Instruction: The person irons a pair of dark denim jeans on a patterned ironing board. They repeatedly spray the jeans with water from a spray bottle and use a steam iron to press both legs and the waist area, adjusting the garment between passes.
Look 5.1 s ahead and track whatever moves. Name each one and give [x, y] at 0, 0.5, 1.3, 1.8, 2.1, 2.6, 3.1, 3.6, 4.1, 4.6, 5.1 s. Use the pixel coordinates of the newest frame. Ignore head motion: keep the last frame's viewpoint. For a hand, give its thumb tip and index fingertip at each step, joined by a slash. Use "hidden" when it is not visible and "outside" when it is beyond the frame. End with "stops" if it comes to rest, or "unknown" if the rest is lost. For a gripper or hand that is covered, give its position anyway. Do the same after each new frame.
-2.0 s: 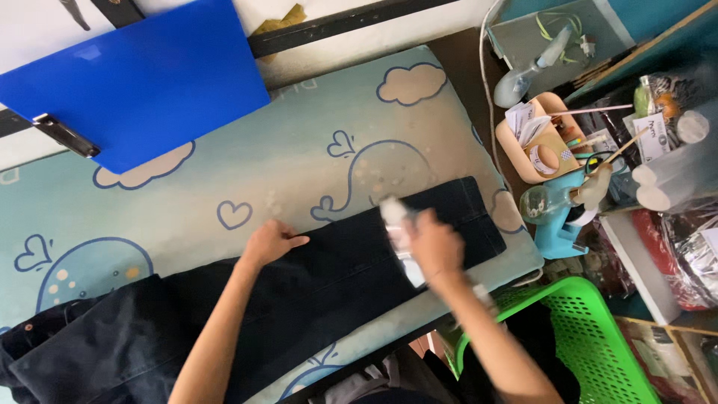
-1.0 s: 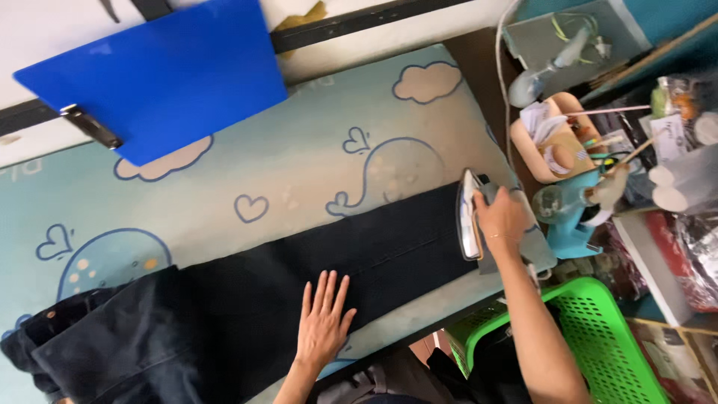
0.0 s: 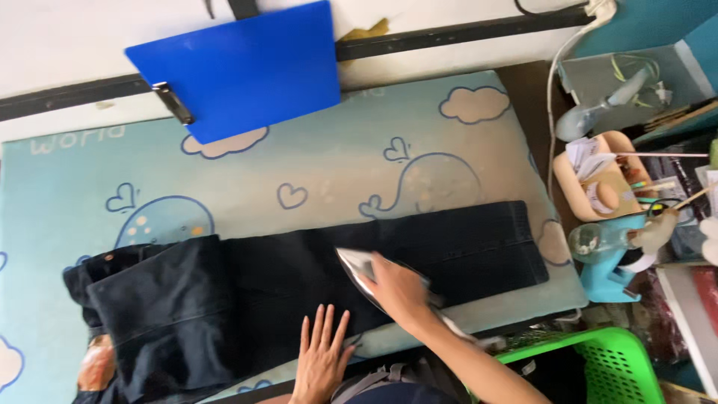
steam iron: [379, 279] [437, 251] [339, 307] [390, 300] [469, 276] [507, 239] [364, 256] [482, 245] [351, 294] [352, 306] [270, 332]
left hand: [355, 348]/[348, 312] [357, 363]/[350, 318] [305, 374]/[273, 339] [330, 321]/[315, 299] [373, 329]/[367, 295] [379, 336]/[379, 298] [370, 342]/[369, 310] [366, 342]/[364, 311] [333, 349]/[324, 326] [243, 366]/[235, 346] [191, 309]/[181, 299]
right hand: [361, 277]/[375, 258] [439, 230]/[456, 240] [321, 330]/[334, 313] [368, 308]/[386, 296] [460, 259]/[486, 268] [504, 215]/[526, 232] [340, 258]/[353, 238] [479, 225]/[503, 237] [324, 305]/[344, 290] [331, 319]/[342, 298] [247, 358]/[251, 334]

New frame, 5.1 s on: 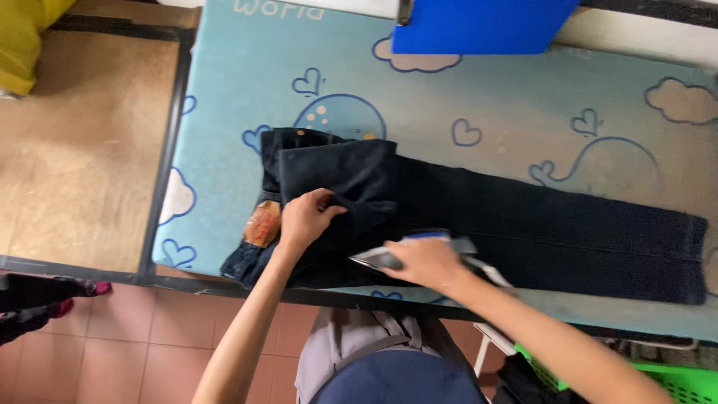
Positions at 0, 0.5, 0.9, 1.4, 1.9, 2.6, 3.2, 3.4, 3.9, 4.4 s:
steam iron: [408, 257] [347, 275] [513, 251] [476, 204] [615, 232] [604, 245] [505, 235] [476, 193] [459, 202] [424, 207]
dark denim jeans: [438, 219] [436, 226] [441, 225] [425, 224] [425, 224] [425, 224] [425, 224] [425, 224] [421, 235] [433, 242]
left hand: [343, 210]/[333, 198] [349, 218]/[336, 215] [375, 269]/[359, 261] [459, 266]/[457, 232] [499, 284]/[511, 252] [494, 280]/[505, 250] [439, 278]/[423, 247] [431, 280]/[416, 246] [383, 160]/[389, 149] [331, 271]/[331, 232]
right hand: [383, 272]/[387, 252] [326, 298]/[330, 277] [493, 250]/[514, 249] [460, 192]/[482, 196] [625, 210]/[640, 227] [610, 227]/[621, 244] [481, 236]/[499, 227] [457, 180]/[482, 184] [438, 197]/[455, 191] [398, 207]/[411, 193]

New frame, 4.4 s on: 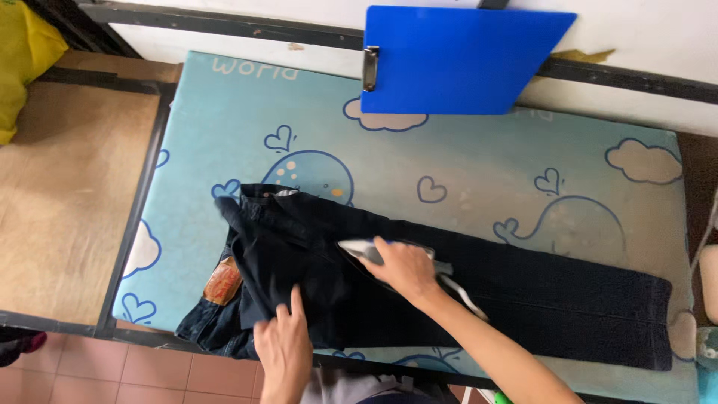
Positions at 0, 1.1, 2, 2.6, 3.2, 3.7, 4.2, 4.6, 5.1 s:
steam iron: [388, 263] [375, 235] [321, 223] [360, 248] [410, 283] [453, 289] [572, 298] [566, 306] [460, 315]
dark denim jeans: [398, 297] [383, 294] [398, 289] [401, 292] [399, 287] [404, 278] stops
left hand: [294, 327]/[295, 287] [323, 279]/[304, 245] [254, 217]/[242, 222] [245, 216]/[240, 220] [322, 238]/[308, 231] [427, 320]/[427, 285] [494, 354]/[511, 321] [466, 351]/[481, 320] [381, 354]/[377, 329]
right hand: [361, 264]/[376, 248] [354, 233]/[375, 223] [294, 223]/[313, 212] [331, 243]/[350, 230] [389, 278]/[411, 271] [447, 278]/[466, 271] [587, 281]/[606, 300] [565, 300]/[588, 306] [444, 326]/[459, 316]

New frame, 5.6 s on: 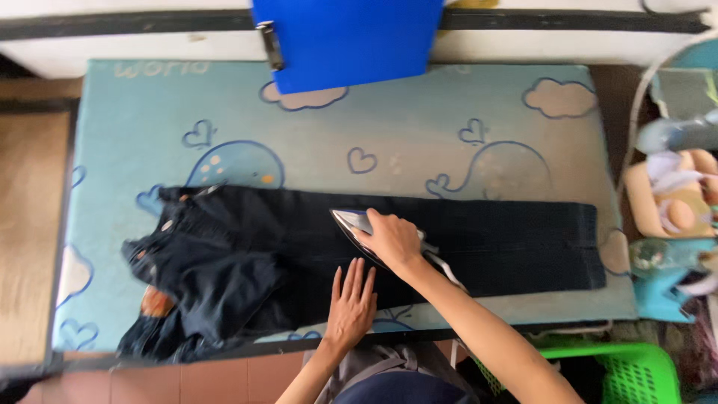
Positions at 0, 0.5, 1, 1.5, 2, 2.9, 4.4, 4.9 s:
steam iron: [372, 235] [519, 251] [578, 237] [615, 153] stops
dark denim jeans: [342, 256] [342, 256] [342, 256] [342, 256] [342, 256] [336, 265] [350, 255] [360, 263]
left hand: [374, 294]/[373, 267] [450, 294]/[455, 258] [516, 282]/[530, 248] [515, 296]/[532, 249] [427, 291]/[424, 257] [244, 319]/[250, 311] [260, 272]/[244, 268] [310, 254]/[317, 257]
right hand: [354, 229]/[376, 226] [516, 234]/[536, 249] [579, 216]/[596, 234] [635, 164]/[631, 164] [544, 213]/[560, 203] [284, 225]/[294, 217] [345, 252]/[354, 221] [357, 252]/[347, 232]

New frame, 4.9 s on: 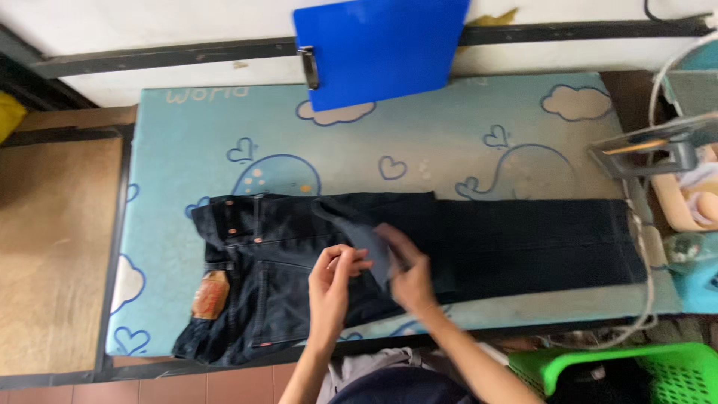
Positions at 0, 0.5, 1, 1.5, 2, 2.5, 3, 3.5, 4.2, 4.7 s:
dark denim jeans: [398, 256] [377, 250] [382, 256] [376, 260] [381, 256] [406, 249] stops
left hand: [347, 251]/[354, 256] [447, 300]/[430, 255] [443, 306]/[435, 279] [438, 300]/[429, 279] [427, 306]/[429, 291] [475, 286]/[472, 256] [470, 296]/[477, 268] [336, 283]/[317, 258] [471, 309]/[482, 272] [562, 294]/[570, 275]
right hand: [389, 251]/[379, 233] [599, 245]/[606, 242] [592, 224]/[592, 236] [586, 214]/[596, 214] [593, 226]/[606, 230] [446, 243]/[451, 213] [560, 229]/[581, 205] [411, 275]/[402, 243] [565, 238]/[585, 215] [567, 239]/[585, 220]

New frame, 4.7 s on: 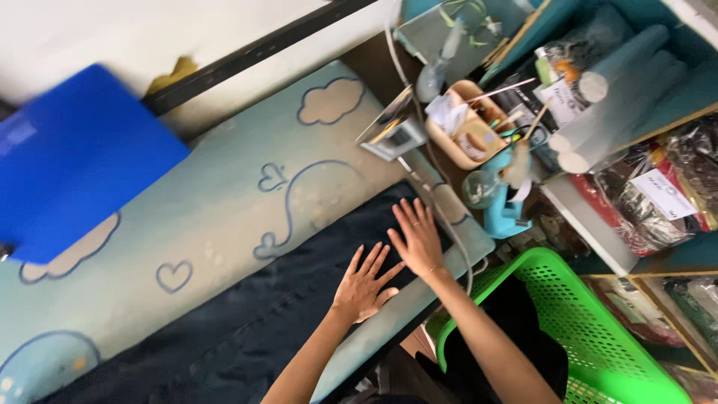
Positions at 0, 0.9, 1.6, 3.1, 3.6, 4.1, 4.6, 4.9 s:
translucent spray bottle with blue nozzle: [435, 72] [433, 69] [452, 253] outside [262, 356] [186, 163] [179, 155] [179, 155]
left hand: [401, 292]/[405, 265] [439, 245]/[427, 200] [374, 308]/[360, 274] outside [248, 397]/[239, 382] [292, 316]/[259, 291] [296, 322]/[263, 292] [330, 328]/[314, 296]
right hand: [389, 231]/[393, 207] [422, 66]/[438, 63] [440, 225]/[430, 207] outside [228, 344]/[226, 334] [164, 150]/[159, 124] [247, 186]/[259, 156] [399, 178]/[426, 164]

